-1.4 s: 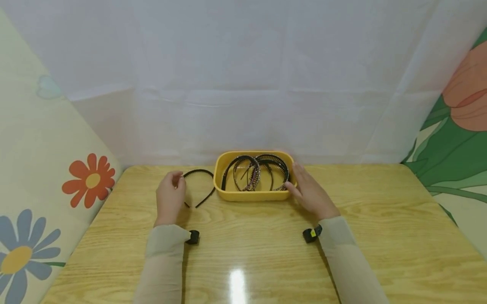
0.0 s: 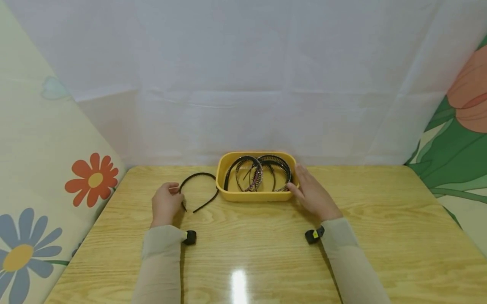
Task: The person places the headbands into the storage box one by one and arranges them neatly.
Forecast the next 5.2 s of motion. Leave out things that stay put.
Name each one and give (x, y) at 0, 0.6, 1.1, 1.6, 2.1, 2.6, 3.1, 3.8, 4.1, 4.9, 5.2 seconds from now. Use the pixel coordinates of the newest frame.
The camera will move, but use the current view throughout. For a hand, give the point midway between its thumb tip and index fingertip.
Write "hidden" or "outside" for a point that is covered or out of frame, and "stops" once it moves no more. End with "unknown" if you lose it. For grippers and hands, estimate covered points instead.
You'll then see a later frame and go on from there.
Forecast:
black comb-tooth headband: (199, 191) (200, 190) (201, 198) (198, 199) (201, 200) (200, 199) (195, 191) (195, 174) (196, 167) (218, 155) (226, 155)
left hand: (166, 188) (165, 189) (166, 191) (165, 193) (168, 195) (167, 193) (163, 184) (166, 170) (170, 164) (190, 159) (199, 161)

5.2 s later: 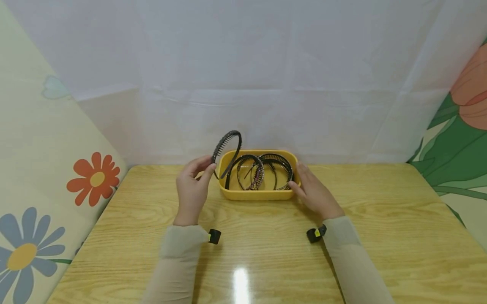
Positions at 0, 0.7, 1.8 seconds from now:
black comb-tooth headband: (227, 154) (239, 159) hidden
left hand: (200, 160) (218, 171) unknown

